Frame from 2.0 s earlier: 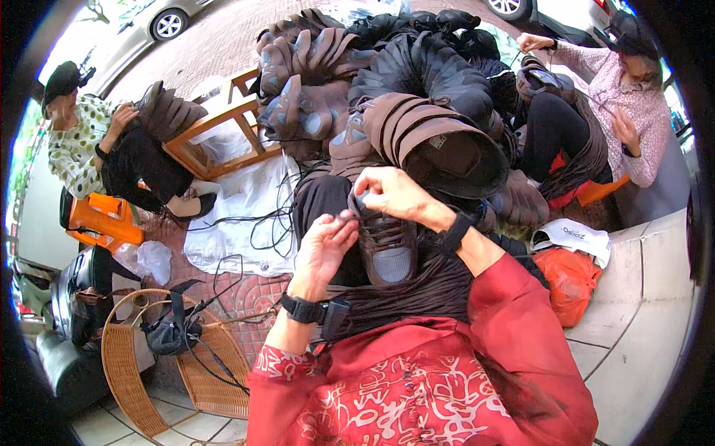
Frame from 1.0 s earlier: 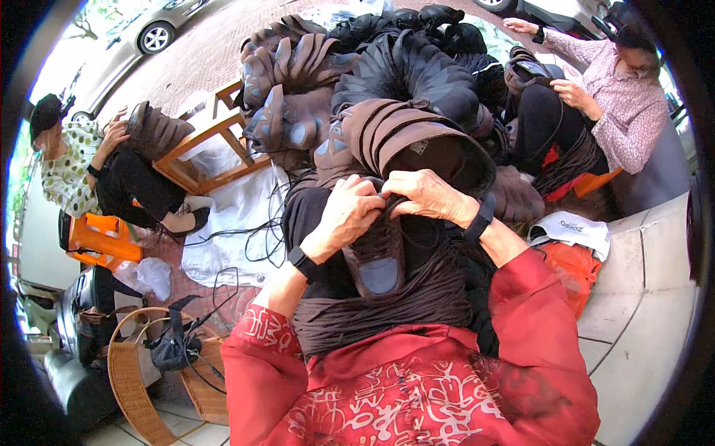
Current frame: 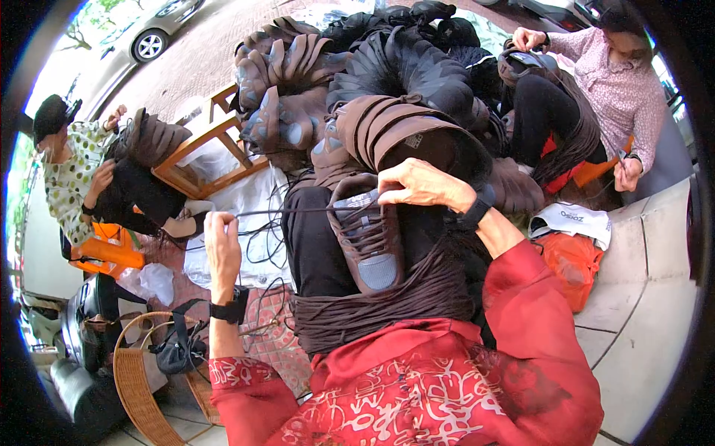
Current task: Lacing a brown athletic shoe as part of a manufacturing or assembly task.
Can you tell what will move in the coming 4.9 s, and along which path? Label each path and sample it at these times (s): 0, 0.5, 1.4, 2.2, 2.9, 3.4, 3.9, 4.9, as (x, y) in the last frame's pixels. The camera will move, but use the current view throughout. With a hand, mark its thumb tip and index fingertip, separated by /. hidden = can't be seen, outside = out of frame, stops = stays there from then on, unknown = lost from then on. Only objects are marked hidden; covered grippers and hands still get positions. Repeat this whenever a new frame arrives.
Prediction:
brown shoe upper with blue tongue: (368, 236) (361, 253) (361, 253) (361, 253) (362, 219) (375, 222) (372, 237) (377, 243)
dark brown shoelace: (313, 210) (317, 189) (323, 178) (287, 214) (329, 181) (378, 145) (382, 152) (358, 153)
left hand: (233, 222)/(231, 223) (250, 151)/(250, 151) (292, 133)/(295, 122) (330, 214)/(329, 205) (400, 266)/(408, 248) (379, 259)/(382, 251) (346, 200)/(346, 195) (348, 184)/(366, 171)
right hand: (382, 201)/(387, 190) (388, 158)/(367, 151) (301, 159)/(304, 153) (308, 217)/(304, 204) (304, 148)/(302, 151) (390, 86)/(382, 95) (395, 89)/(385, 99) (345, 125)/(349, 116)

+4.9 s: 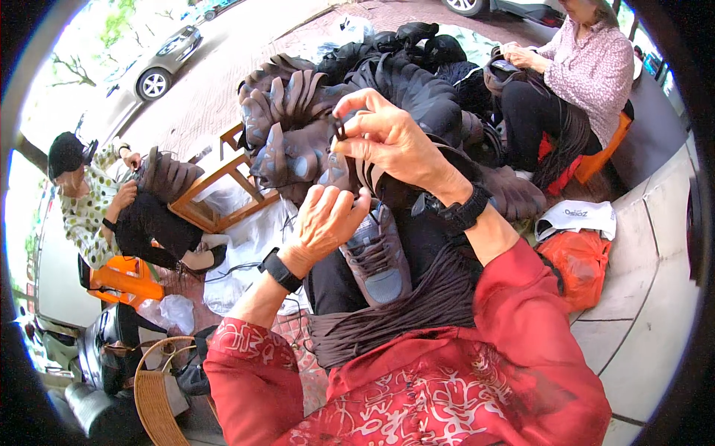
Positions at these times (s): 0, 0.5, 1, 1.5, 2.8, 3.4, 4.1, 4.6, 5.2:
brown shoe upper with blue tongue: (377, 256) (375, 255) (376, 260) (375, 257) (375, 257) (375, 257) (370, 262) (377, 264) (408, 216)
dark brown shoelace: (355, 178) (364, 223) (359, 221) (354, 208) (364, 232) (369, 218) (371, 255) hidden hidden
nested stack of brown shoe uppers: (402, 173) (402, 173) (402, 173) (402, 173) (402, 173) (402, 173) (402, 173) (409, 158) (394, 158)
left hand: (351, 208)/(366, 194) (346, 198)/(348, 199) (362, 220)/(363, 223) (359, 212)/(364, 207) (361, 229)/(358, 220) (362, 222)/(366, 209) (309, 207)/(303, 194) (387, 186)/(352, 146) (363, 198)/(354, 148)
right hand: (340, 156)/(343, 147) (381, 223)/(385, 218) (348, 194)/(351, 203) (364, 205)/(357, 200) (368, 208)/(371, 206) (372, 187)/(373, 189) (353, 214)/(362, 202) (359, 236)/(373, 230) (423, 204)/(421, 201)

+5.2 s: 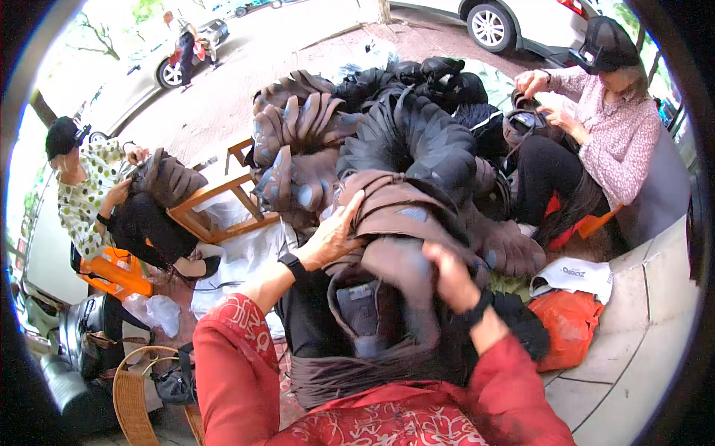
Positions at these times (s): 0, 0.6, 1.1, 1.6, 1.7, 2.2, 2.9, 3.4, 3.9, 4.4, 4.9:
brown shoe upper with blue tongue: (404, 273) (423, 244) (418, 207) (426, 223) stops
brown shoe upper with blue tongue: (364, 312) (364, 312) (364, 286) stops
dark brown shoelace: hidden hidden hidden (378, 330) (379, 330) (406, 308) (389, 320) (377, 315) (370, 299) stops
nested stack of brown shoe uppers: (400, 210) (413, 210) (395, 189) (403, 205) stops
left hand: (363, 243)/(361, 191) (365, 255)/(361, 205) (351, 247)/(355, 231) (351, 263)/(339, 223) (349, 261)/(339, 224) (340, 344)/(344, 348) (371, 332)/(370, 326) (379, 323)/(373, 320) (357, 300)/(352, 305) stops
right hand: (422, 261)/(421, 257) (417, 289)/(419, 277) (396, 203)/(403, 184) (398, 323)/(403, 311) (395, 334)/(400, 323) (522, 244)/(517, 255) (408, 311)/(408, 308) (382, 323)/(380, 309) (381, 298)/(381, 296) stops

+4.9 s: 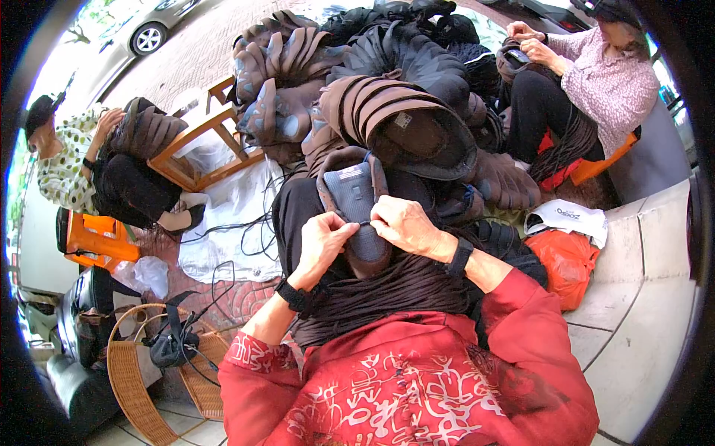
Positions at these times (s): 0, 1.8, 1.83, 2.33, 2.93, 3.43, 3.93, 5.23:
dark brown shoelace: (365, 224) (361, 227) (361, 227) (357, 226) (360, 226) (324, 229) (370, 223) (388, 226)
left hand: (356, 224)/(346, 233) (352, 234)/(347, 234) (352, 234)/(348, 234) (355, 234)/(350, 230) (362, 229)/(355, 227) (210, 238)/(207, 226) (295, 241)/(287, 248) (90, 326)/(88, 316)
right hand: (374, 223)/(381, 220) (373, 225)/(369, 221) (374, 225)/(369, 221) (365, 225)/(361, 220) (370, 229)/(366, 222) (377, 224)/(385, 218) (459, 211)/(463, 220) (568, 195)/(562, 185)

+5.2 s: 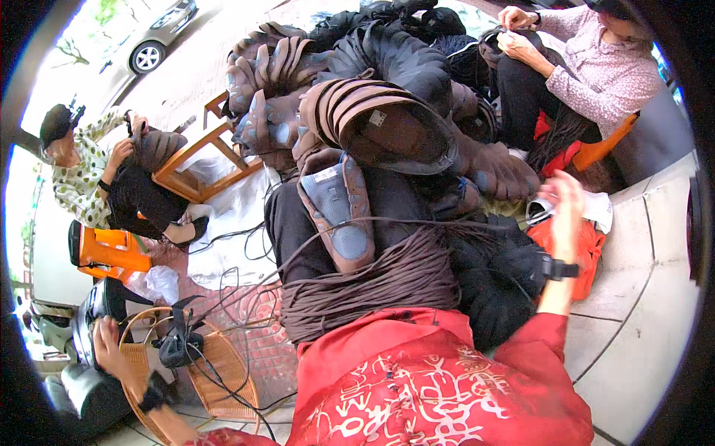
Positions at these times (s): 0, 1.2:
left hand: (103, 325)/(102, 316) (358, 202)/(359, 202)
right hand: (563, 179)/(557, 170) (375, 215)/(376, 213)

